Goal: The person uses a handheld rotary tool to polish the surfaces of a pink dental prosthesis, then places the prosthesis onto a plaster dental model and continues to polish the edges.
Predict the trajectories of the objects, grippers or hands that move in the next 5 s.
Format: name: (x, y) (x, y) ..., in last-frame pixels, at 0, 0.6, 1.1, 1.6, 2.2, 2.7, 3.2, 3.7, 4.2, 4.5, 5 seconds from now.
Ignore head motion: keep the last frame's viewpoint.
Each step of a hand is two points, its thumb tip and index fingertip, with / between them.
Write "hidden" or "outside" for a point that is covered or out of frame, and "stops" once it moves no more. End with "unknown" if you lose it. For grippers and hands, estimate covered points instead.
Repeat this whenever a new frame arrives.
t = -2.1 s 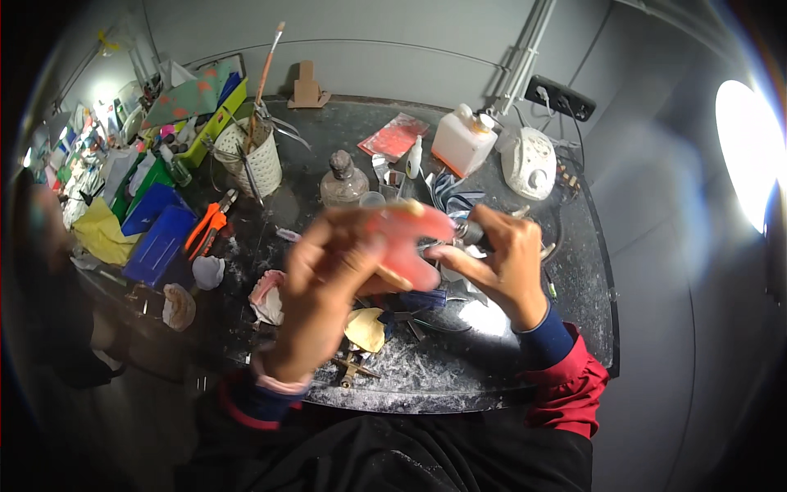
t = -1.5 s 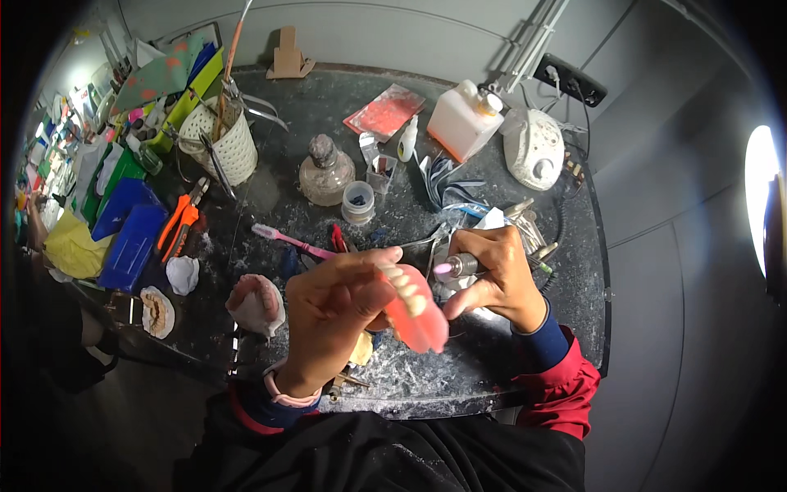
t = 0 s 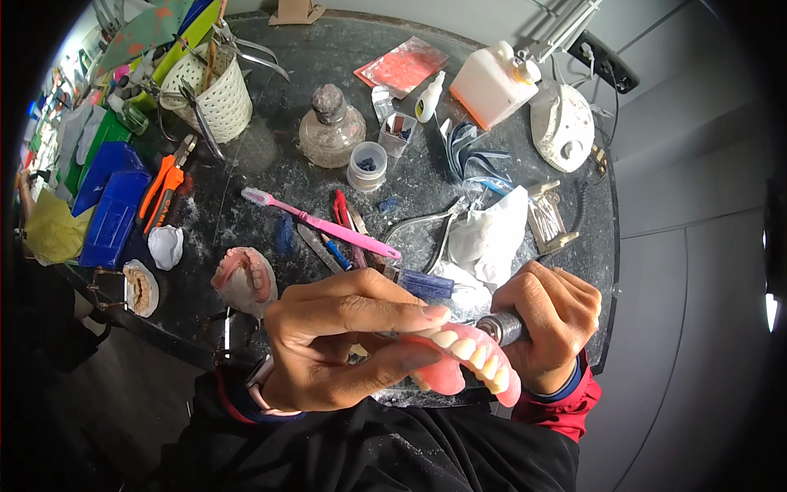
pink denture: (465, 359) (466, 362) (468, 359) (468, 360) (446, 304) (431, 257) (428, 296) (434, 317) (424, 303) (424, 301) (404, 294)
handheld rotary tool with pink bit: (504, 327) (498, 331) (498, 330) (497, 329) (574, 295) (537, 354) (505, 399) (487, 329) (452, 324) stops
left hand: (427, 367)/(438, 316) (425, 373)/(431, 317) (425, 372)/(432, 318) (421, 367)/(431, 320) (414, 332)/(408, 318) (406, 324)/(388, 203) (455, 373)/(445, 294) (411, 351)/(409, 324) (413, 330)/(401, 307) (414, 331)/(403, 305) (401, 333)/(381, 297)
right hand: (446, 338)/(512, 306) (438, 347)/(508, 309) (444, 342)/(508, 312) (443, 343)/(507, 311) (482, 326)/(505, 262) (477, 318)/(489, 291) (481, 352)/(472, 322) (431, 358)/(523, 322) (432, 344)/(503, 319) stops

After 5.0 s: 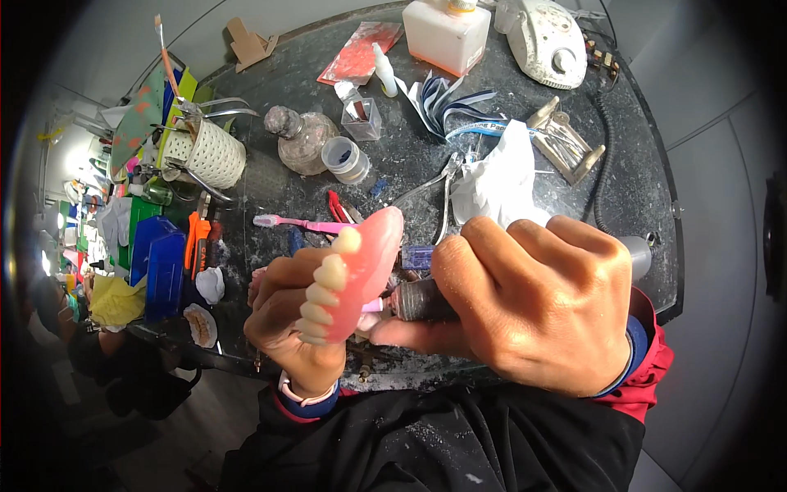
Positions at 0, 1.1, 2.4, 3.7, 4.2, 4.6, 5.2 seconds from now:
pink denture: (354, 278) (337, 268) (340, 262) (397, 309) (395, 307) (380, 329) (362, 263)
handheld rotary tool with pink bit: (422, 300) (419, 301) (635, 188) (526, 290) (525, 287) (501, 284) (494, 284)
left hand: (359, 318)/(329, 285) (350, 317)/(330, 259) (330, 352)/(314, 252) (335, 340)/(363, 285) (325, 349)/(368, 263) (407, 429)/(394, 258) (434, 305)/(343, 235)
right hand: (416, 321)/(490, 283) (418, 317)/(496, 289) (506, 216)/(610, 177) (451, 317)/(458, 279) (449, 313)/(457, 278) (437, 302)/(439, 283) (420, 318)/(410, 263)

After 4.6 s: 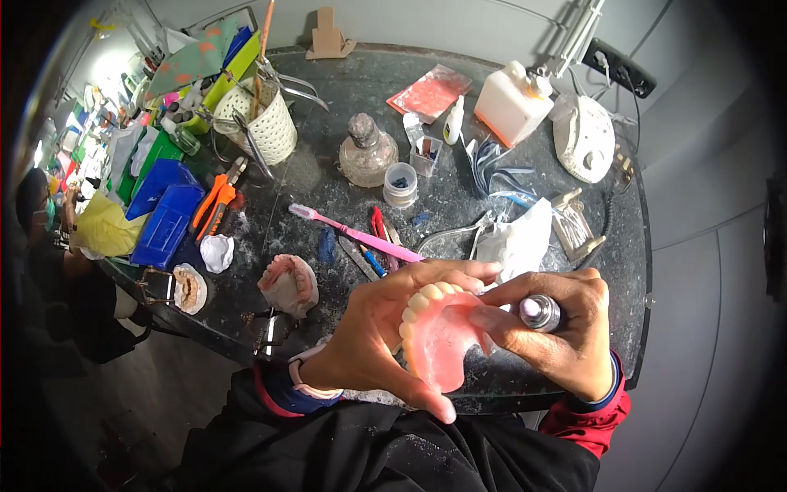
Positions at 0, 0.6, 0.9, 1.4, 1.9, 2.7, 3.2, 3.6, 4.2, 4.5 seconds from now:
pink denture: (440, 332) (426, 277) (439, 278) (439, 288) (402, 316) (403, 308) (400, 312) (398, 318) (398, 320) (399, 329)
handheld rotary tool with pink bit: (540, 312) (532, 312) (535, 284) (514, 273) (489, 327) (492, 312) (478, 294) (475, 303) stops
yellow and white plaster model on metal hinge: hidden hidden (387, 326) (388, 327) (384, 294) (395, 285) (398, 293) (396, 298) (391, 298) (390, 306)
left hand: (440, 421)/(471, 278) (464, 326)/(418, 249) (449, 346)/(387, 238) (400, 353)/(387, 297) (436, 340)/(398, 278) (350, 301)/(378, 257) (350, 311)/(412, 278) (349, 303)/(414, 283) (358, 315)/(401, 272) (388, 325)/(377, 259)
right hand: (491, 318)/(493, 305) (467, 330)/(476, 286) (473, 297)/(482, 274) (470, 292)/(470, 272) (440, 338)/(435, 302) (430, 348)/(430, 281) (418, 347)/(412, 281) (420, 361)/(410, 283) (414, 355)/(406, 287) (416, 359)/(403, 296)

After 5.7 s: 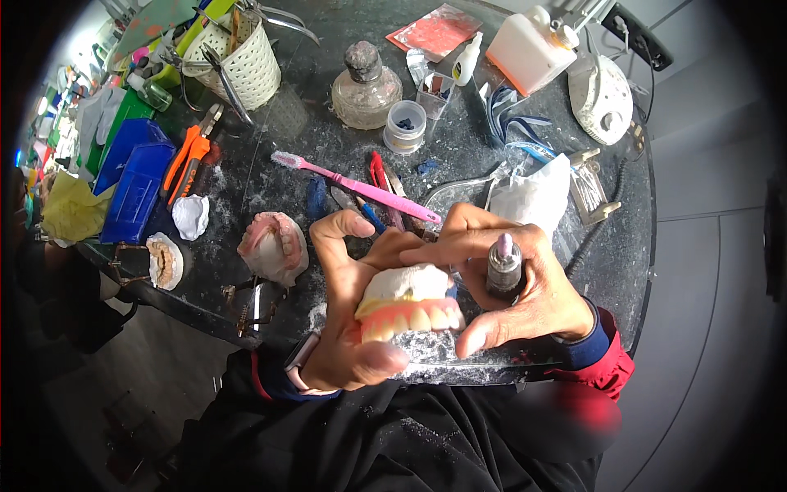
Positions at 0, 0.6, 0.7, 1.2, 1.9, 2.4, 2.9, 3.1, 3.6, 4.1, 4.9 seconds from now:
pink denture: (408, 320) (411, 389) (412, 385) (431, 406) (402, 321) (418, 271) (417, 250) (417, 238) (415, 247) (414, 281) (409, 337)
handheld rotary tool with pink bit: (504, 268) (520, 349) (521, 352) (534, 370) (533, 321) (527, 292) (536, 236) (524, 225) (503, 225) (505, 245) (513, 284)
yellow and white plaster model on metal hinge: (407, 287) (407, 345) (408, 342) (408, 378) (394, 284) (408, 239) (409, 297) (415, 284) (412, 288) (404, 310) (404, 303)
left hand: (396, 335)/(378, 210) (432, 408)/(368, 308) (432, 409)/(367, 316) (451, 389)/(368, 385) (346, 350)/(378, 204) (342, 232)/(376, 193) (351, 254)/(391, 178) (345, 221)/(399, 178) (323, 218)/(396, 182) (370, 300)/(367, 169) (383, 381)/(364, 196)
right hand: (453, 362)/(430, 272) (459, 425)/(416, 321) (457, 426)/(415, 324) (464, 406)/(431, 339) (447, 354)/(446, 270) (446, 299)/(473, 253) (468, 268)/(466, 245) (468, 262)/(452, 231) (465, 261)/(427, 235) (456, 316)/(415, 235) (463, 401)/(404, 274)

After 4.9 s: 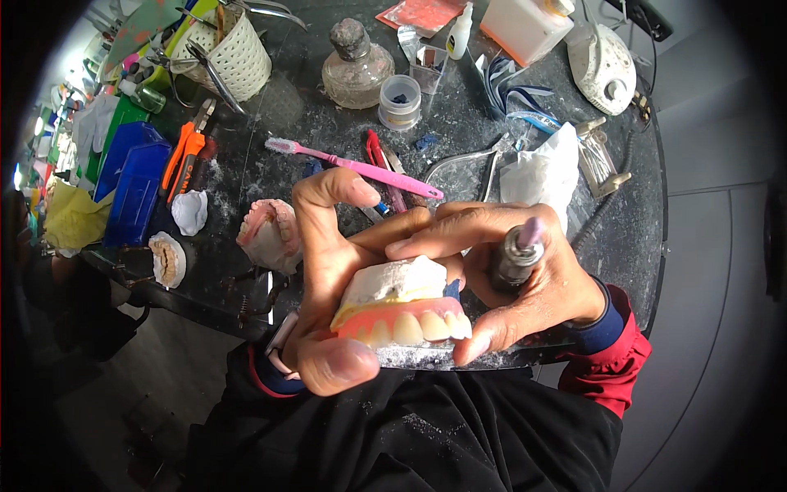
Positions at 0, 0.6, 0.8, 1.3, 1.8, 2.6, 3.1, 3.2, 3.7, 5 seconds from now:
pink denture: (403, 322) (417, 431) (417, 430) (429, 405) (391, 268) (428, 238) (451, 217) (449, 224) (357, 268) (527, 313)
handheld rotary tool with pink bit: (518, 258) (510, 340) (512, 348) (515, 320) (534, 262) (591, 253) (604, 243) (605, 247) (590, 233) (561, 271)
yellow and white plaster model on metal hinge: (396, 284) (396, 391) (398, 391) (404, 365) (368, 235) (377, 233) hidden hidden hidden (357, 203)
left hand: (367, 373)/(351, 174) (446, 435)/(328, 372) (475, 412)/(351, 372) (457, 416)/(374, 367) (300, 234)/(326, 175) (338, 220)/(384, 193) (379, 230)/(390, 185) (360, 241)/(359, 161) (318, 271)/(392, 153) (491, 332)/(468, 266)
right hand: (469, 392)/(397, 254) (473, 434)/(402, 353) (474, 434)/(404, 357) (491, 419)/(407, 322) (432, 295)/(440, 238) (480, 265)/(497, 231) (486, 249)/(523, 233) (488, 254)/(529, 239) (489, 318)/(548, 217) (494, 289)/(565, 246)

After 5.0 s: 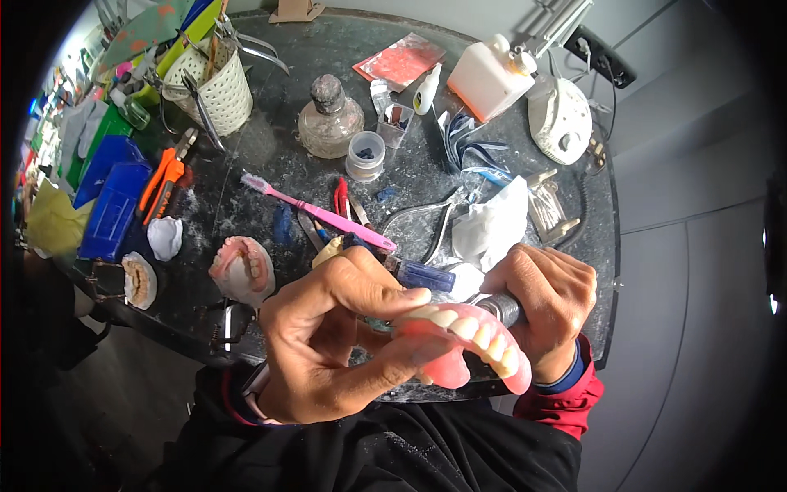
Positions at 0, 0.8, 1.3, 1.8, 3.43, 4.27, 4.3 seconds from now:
pink denture: (462, 342) (464, 347) (462, 349) (462, 362) (457, 356) (456, 330) (454, 329)
handheld rotary tool with pink bit: (498, 310) (499, 313) (498, 315) (503, 326) (498, 317) (492, 295) (490, 293)
left hand: (434, 357)/(414, 305) (439, 384)/(397, 328) (432, 368)/(407, 323) (441, 370)/(415, 332) (430, 366)/(406, 328) (409, 342)/(383, 300) (411, 342)/(383, 299)
right hand: (439, 324)/(503, 289) (437, 326)/(499, 292) (435, 331)/(503, 292) (434, 340)/(512, 295) (433, 335)/(507, 296) (421, 328)/(491, 285) (425, 322)/(490, 286)

